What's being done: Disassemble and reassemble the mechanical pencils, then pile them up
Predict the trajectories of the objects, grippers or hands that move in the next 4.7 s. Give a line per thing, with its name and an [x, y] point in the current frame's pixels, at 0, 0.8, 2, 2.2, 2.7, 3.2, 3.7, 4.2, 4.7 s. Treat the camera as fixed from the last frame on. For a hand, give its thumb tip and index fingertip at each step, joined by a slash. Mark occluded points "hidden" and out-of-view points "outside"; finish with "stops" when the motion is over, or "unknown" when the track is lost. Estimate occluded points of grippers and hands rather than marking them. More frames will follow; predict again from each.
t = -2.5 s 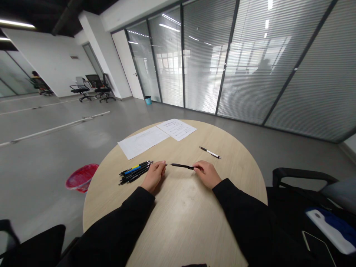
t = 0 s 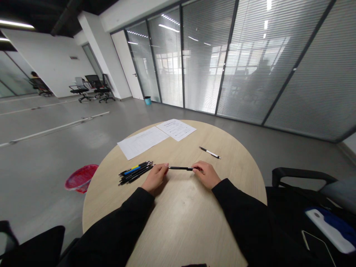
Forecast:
left hand: [169, 164]/[165, 175] [170, 165]/[163, 176] [170, 164]/[166, 176] [172, 166]/[165, 176] [173, 168]/[168, 175] [171, 166]/[168, 173] [172, 164]/[169, 176] [176, 163]/[179, 164] [180, 166]/[182, 168]
right hand: [194, 170]/[191, 170] [194, 169]/[191, 170] [194, 169]/[191, 170] [194, 169]/[191, 170] [195, 169]/[192, 171] [194, 171]/[192, 174] [191, 171]/[190, 172] [181, 184]/[174, 179] [180, 184]/[180, 187]

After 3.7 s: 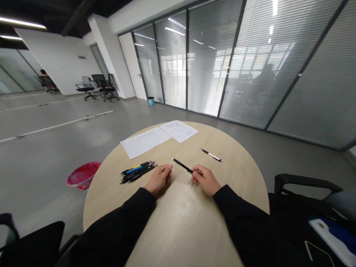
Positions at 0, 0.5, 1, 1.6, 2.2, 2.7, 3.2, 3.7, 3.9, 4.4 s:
black mechanical pencil with silver tip: [184, 166] [178, 166] [181, 169] [180, 169] [180, 169] [180, 169] [179, 169] [177, 170] [179, 170] [185, 168]
left hand: [174, 165]/[171, 177] [179, 164]/[181, 165] [183, 167]/[184, 169] [183, 168]/[184, 170] [182, 168]/[183, 170] [182, 168]/[183, 170] [181, 167]/[181, 170] [174, 164]/[172, 166] [170, 163]/[169, 166] [172, 165]/[170, 168]
right hand: [193, 173]/[192, 173] [183, 186]/[176, 180] [181, 185]/[181, 188] [181, 187]/[180, 189] [181, 187]/[179, 189] [181, 187]/[179, 189] [181, 189]/[179, 189] [187, 181]/[183, 178] [190, 178]/[188, 174] [199, 171]/[197, 171]

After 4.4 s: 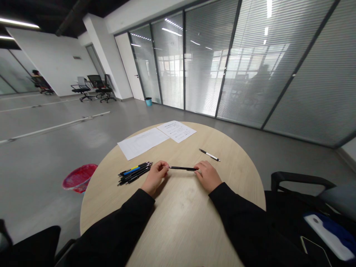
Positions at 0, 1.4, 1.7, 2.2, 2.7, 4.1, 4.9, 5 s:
black mechanical pencil with silver tip: [183, 168] [207, 156] stops
left hand: [170, 166]/[168, 168] [172, 167]/[170, 171] [172, 167]/[170, 171] [172, 168]/[170, 171] [176, 176]/[176, 179] [148, 166]/[148, 167] [150, 166]/[154, 165] [156, 165]/[160, 164]
right hand: [196, 171]/[195, 171] [219, 164]/[219, 165] [221, 164]/[220, 167] [221, 163]/[221, 165] [221, 163]/[220, 166] [187, 183]/[187, 185] stops

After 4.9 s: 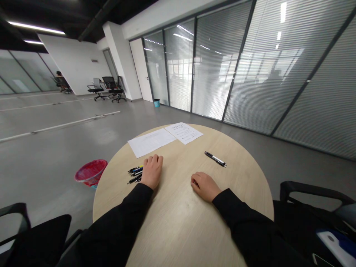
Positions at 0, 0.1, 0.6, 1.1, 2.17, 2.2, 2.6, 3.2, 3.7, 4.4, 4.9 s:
left hand: [158, 163]/[162, 163] [165, 164]/[168, 163] [182, 166]/[182, 165] [179, 169]/[176, 171] [176, 170]/[173, 171] stops
right hand: [193, 182]/[194, 184] [193, 182]/[193, 183] [188, 174]/[186, 168] [192, 173]/[193, 176] [200, 169]/[197, 167] [200, 169]/[197, 167] [200, 168]/[199, 167] stops

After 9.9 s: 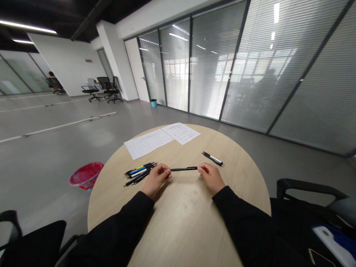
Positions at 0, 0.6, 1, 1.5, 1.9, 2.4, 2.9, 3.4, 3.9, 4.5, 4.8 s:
left hand: [172, 170]/[169, 172] [172, 170]/[169, 172] [173, 172]/[170, 172] [176, 176]/[174, 176] [175, 174]/[173, 184] [176, 175]/[175, 181] [176, 175]/[174, 181] [175, 174]/[174, 181] [175, 173]/[173, 178] [173, 170]/[169, 181] [173, 170]/[170, 180]

